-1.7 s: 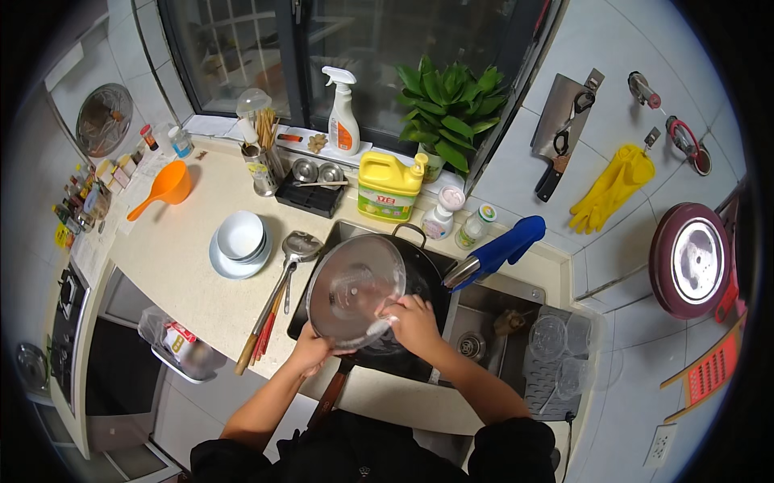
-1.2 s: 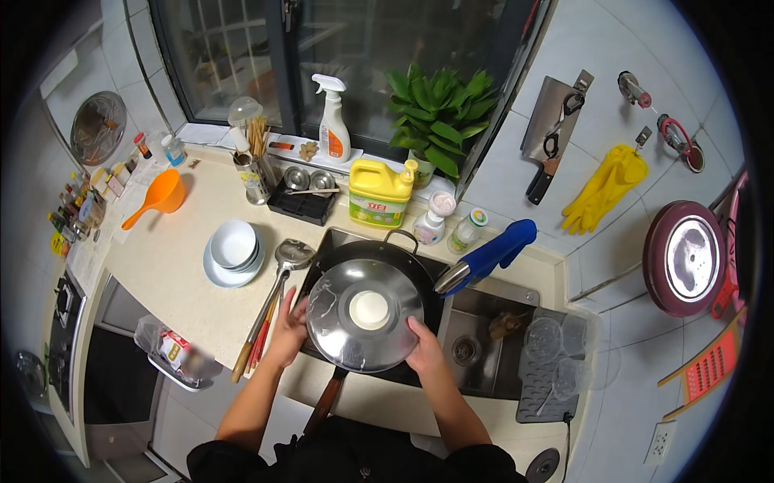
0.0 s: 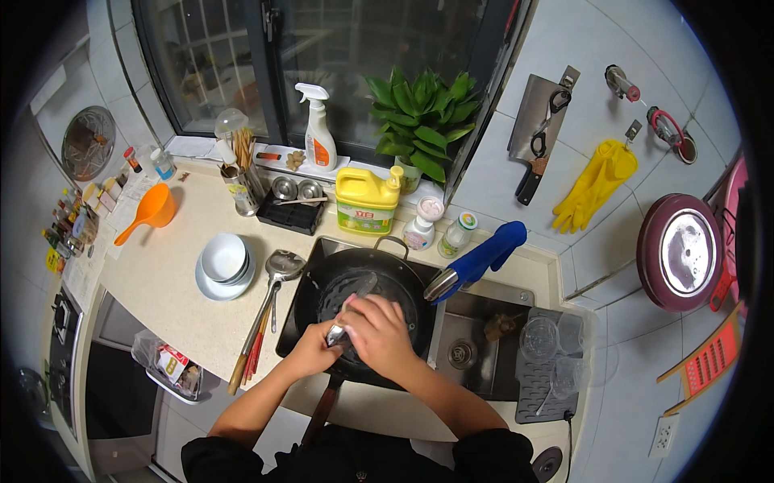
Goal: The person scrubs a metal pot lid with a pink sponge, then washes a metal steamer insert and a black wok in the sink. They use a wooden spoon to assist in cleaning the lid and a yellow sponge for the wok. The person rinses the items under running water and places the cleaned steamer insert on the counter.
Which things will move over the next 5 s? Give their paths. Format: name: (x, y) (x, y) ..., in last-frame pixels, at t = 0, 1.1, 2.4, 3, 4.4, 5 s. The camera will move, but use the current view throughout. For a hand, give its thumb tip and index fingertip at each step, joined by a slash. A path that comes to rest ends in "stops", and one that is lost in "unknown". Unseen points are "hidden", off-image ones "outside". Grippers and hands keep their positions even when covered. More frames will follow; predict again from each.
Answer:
metal pot lid with white knob: (353, 307) (343, 317) (342, 311) (340, 298) (339, 316) (343, 309)
pink sponge: hidden (366, 288) (379, 318) hidden (372, 309) (357, 279)
left hand: (347, 345)/(346, 336) (332, 350)/(329, 345) (332, 360)/(321, 354) (340, 339)/(330, 333) (327, 367)/(326, 346) (335, 349)/(336, 338)
right hand: (353, 325)/(346, 313) (370, 287)/(372, 276) (381, 296)/(377, 291) (343, 321)/(335, 307) (375, 280)/(364, 277) (361, 292)/(361, 276)

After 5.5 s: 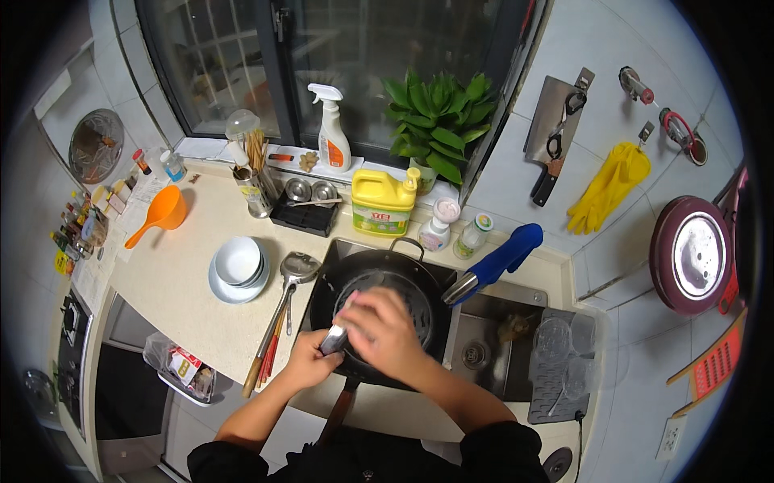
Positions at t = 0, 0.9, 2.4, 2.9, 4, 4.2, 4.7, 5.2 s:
metal pot lid with white knob: (345, 321) (342, 288) (346, 312) (330, 326) (328, 339) (326, 339) (328, 339) (334, 342)
pink sponge: (352, 299) (355, 319) (328, 352) (476, 359) (461, 300) (463, 292) stops
left hand: (341, 357)/(339, 350) (309, 304)/(314, 293) (304, 317)/(313, 307) (283, 323)/(296, 317) (284, 331)/(296, 323) (282, 331)/(293, 324) (284, 331)/(296, 324) (293, 333)/(301, 327)
right hand: (354, 325)/(349, 310) (357, 331)/(355, 321) (344, 365)/(337, 355) (475, 358)/(475, 350) (455, 301)/(460, 299) (454, 288)/(462, 291) (461, 345)/(461, 344) (426, 375)/(426, 373)

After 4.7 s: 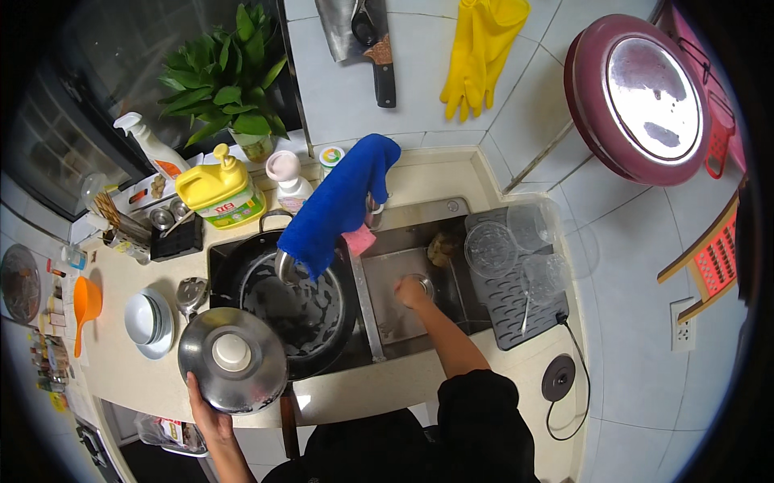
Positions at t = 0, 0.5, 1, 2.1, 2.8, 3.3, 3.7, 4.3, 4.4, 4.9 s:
metal pot lid with white knob: (232, 360) (239, 361) (236, 361) (233, 358) (234, 364) (224, 377) (222, 380) (228, 367) (229, 366) (229, 375)
left hand: (188, 375)/(199, 360) (194, 374)/(204, 362) (191, 377)/(202, 364) (188, 374)/(197, 362) (191, 380)/(202, 367) (186, 393)/(195, 379) (181, 398)/(190, 384) (183, 382)/(191, 369) (184, 383)/(192, 370) (187, 392)/(193, 378)
right hand: (393, 289)/(393, 287) (377, 331)/(377, 328) (381, 321)/(381, 318) (376, 345)/(380, 344) (384, 348)/(384, 349) (379, 352)/(381, 350) (397, 319)/(400, 317) (378, 340)/(380, 339) (374, 347)/(376, 345) (374, 348)/(377, 345)

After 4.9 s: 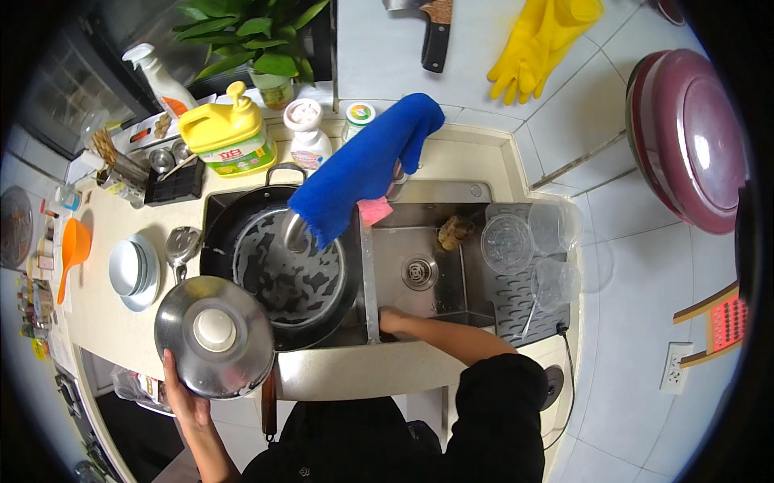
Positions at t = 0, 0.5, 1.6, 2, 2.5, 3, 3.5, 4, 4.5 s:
metal pot lid with white knob: (214, 337) (212, 342) (205, 340) (213, 324) (219, 325) (202, 324) (216, 294) (249, 273) (253, 279)
small beige toothbrush: (178, 167) (178, 167) (178, 167) (178, 167) (184, 167) (172, 183) (308, 255) (240, 297) (249, 272)
left hand: (166, 352)/(174, 336) (167, 356)/(177, 340) (167, 353)/(177, 339) (183, 334)/(191, 325) (196, 339)/(203, 331) (181, 336)/(187, 327) (217, 311)/(212, 302) (250, 303)/(243, 297) (244, 300)/(242, 288)
right hand: (369, 325)/(372, 321) (386, 333)/(389, 331) (370, 325)/(367, 323) (277, 277)/(271, 277) (205, 155)/(208, 154) (211, 186)/(210, 180) (321, 270)/(318, 256) (291, 292)/(260, 282) (299, 272)/(268, 261)

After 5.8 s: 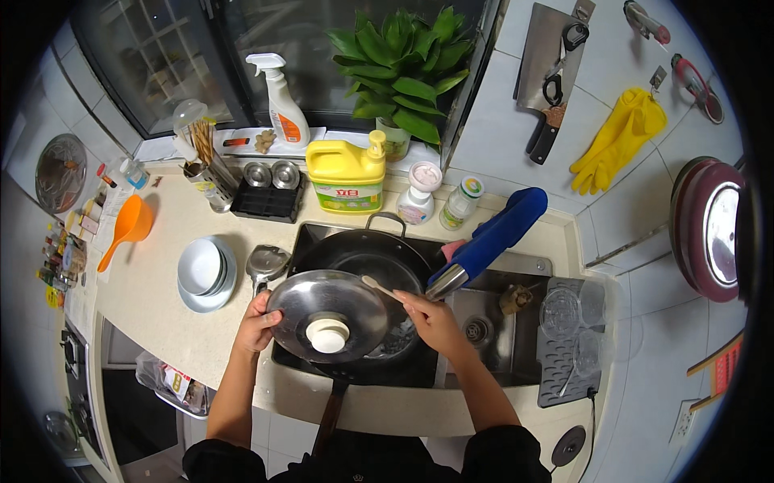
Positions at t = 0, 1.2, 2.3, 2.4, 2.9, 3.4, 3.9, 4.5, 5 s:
metal pot lid with white knob: (328, 316) (330, 306) (349, 312) (342, 308) (328, 300) (325, 302) (347, 306) (346, 309) (336, 307)
small beige toothbrush: (386, 290) (404, 314) (357, 345) (383, 340) (405, 317) (347, 344) (315, 330) (336, 304) (382, 294)
left hand: (282, 313)/(276, 305) (289, 305)/(302, 297) (306, 313)/(317, 306) (299, 314)/(311, 308) (300, 323)/(301, 307) (310, 328)/(307, 311) (332, 344)/(329, 326) (330, 344)/(327, 324) (305, 337)/(303, 313)
right hand: (406, 307)/(397, 291) (405, 335)/(402, 319) (392, 361)/(377, 345) (409, 360)/(398, 344) (409, 343)/(407, 325) (373, 359)/(367, 340) (349, 345)/(339, 325) (360, 331)/(347, 310) (397, 319)/(395, 302)

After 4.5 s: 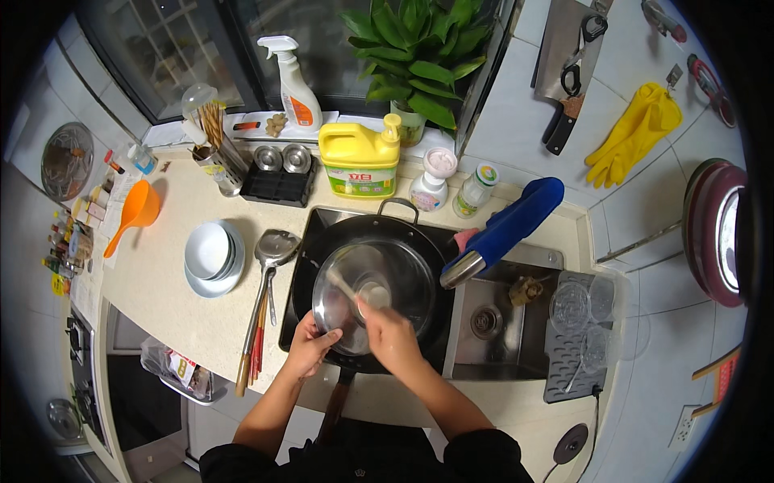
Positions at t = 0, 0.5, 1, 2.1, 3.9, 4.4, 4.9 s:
metal pot lid with white knob: (356, 296) (345, 293) (340, 291) (340, 283) (341, 301) (321, 299) (337, 297)
small beige toothbrush: (347, 290) (394, 281) (369, 290) (347, 331) (400, 304) (387, 280) (385, 259)
left hand: (339, 331)/(336, 310) (314, 323)/(312, 299) (312, 317)/(309, 299) (308, 307)/(303, 292) (311, 335)/(309, 311) (297, 329)/(290, 304) (299, 319)/(297, 299)
right hand: (369, 318)/(358, 296) (407, 306)/(406, 289) (385, 311)/(381, 293) (374, 353)/(370, 333) (396, 314)/(397, 307) (404, 303)/(398, 288) (418, 282)/(398, 264)

